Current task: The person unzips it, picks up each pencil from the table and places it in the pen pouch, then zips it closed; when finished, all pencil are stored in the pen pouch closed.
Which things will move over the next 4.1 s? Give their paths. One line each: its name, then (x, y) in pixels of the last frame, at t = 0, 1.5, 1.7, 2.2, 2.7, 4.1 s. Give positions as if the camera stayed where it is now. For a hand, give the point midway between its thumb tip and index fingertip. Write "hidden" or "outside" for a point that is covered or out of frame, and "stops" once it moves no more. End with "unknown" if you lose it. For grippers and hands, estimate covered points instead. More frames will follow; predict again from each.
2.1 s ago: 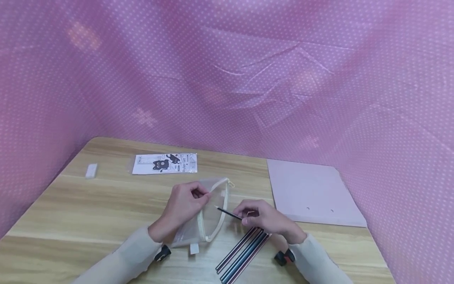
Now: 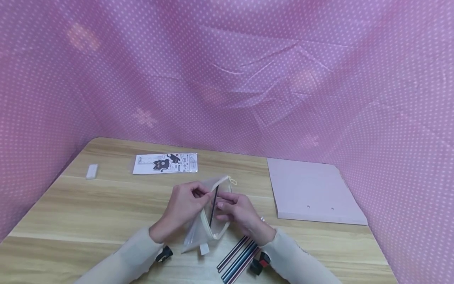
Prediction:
black pencil: (235, 248) (235, 248) (235, 248) (235, 248) (236, 247) (240, 210)
right hand: (214, 198) (233, 196) (238, 199) (237, 240) (241, 240) (236, 208)

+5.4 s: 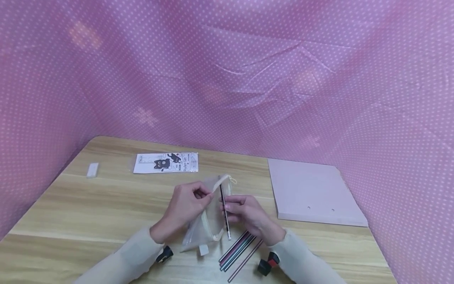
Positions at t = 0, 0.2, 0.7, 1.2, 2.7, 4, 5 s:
black pencil: (225, 211) (220, 209) (218, 209) (213, 207) hidden hidden hidden
right hand: (219, 203) (215, 202) (213, 202) (214, 199) (247, 192) (241, 236) (238, 235)

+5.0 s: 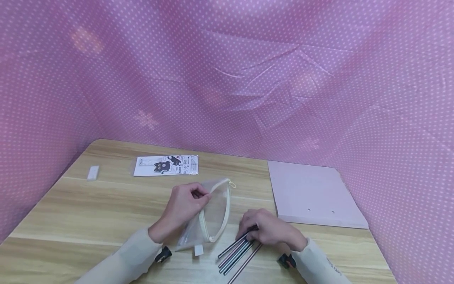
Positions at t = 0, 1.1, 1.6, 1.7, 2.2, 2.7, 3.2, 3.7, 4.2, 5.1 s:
black pencil: (240, 240) (245, 216) (235, 217) (233, 216) (226, 214) (219, 213) (216, 217) hidden hidden hidden
right hand: (238, 237) (238, 214) (227, 212) (224, 210) (220, 205) (215, 202) (213, 203) (211, 204) (216, 201) (240, 200)

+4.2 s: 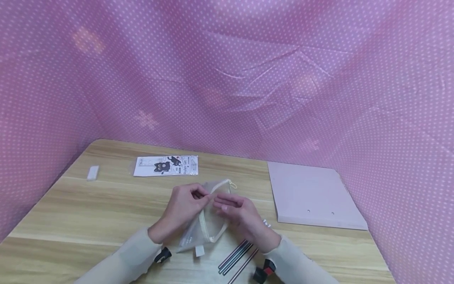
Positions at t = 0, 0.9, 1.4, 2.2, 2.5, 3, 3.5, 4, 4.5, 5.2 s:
pink pencil: (237, 248) (237, 248) (237, 248) (241, 243) (241, 243) (242, 240) (246, 220) (236, 221) (228, 215) (217, 214)
right hand: (216, 201) (240, 200) (234, 238) (240, 241) (240, 241) (241, 240) (239, 219) (226, 215) (220, 204) (212, 202)

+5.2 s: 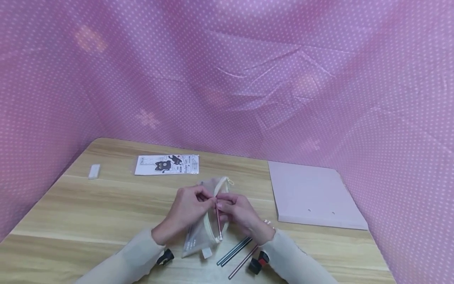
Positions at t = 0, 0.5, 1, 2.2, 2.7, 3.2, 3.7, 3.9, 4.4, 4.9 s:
blue pencil: (238, 246) (238, 246) (238, 246) (238, 246) (238, 246) (242, 245) (244, 246) (245, 242) (249, 204) (239, 219)
right hand: (212, 201) (211, 202) (213, 202) (245, 203) (238, 241) (242, 244) (243, 243) (241, 241) (240, 203) (229, 218)

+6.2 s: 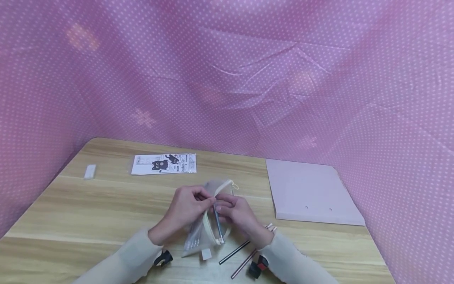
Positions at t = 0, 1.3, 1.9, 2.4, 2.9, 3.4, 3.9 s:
blue pencil: (217, 217) (215, 229) (217, 219) hidden hidden hidden hidden
right hand: (212, 201) (208, 209) (218, 198) (220, 200) (240, 197) (247, 225) (248, 240)

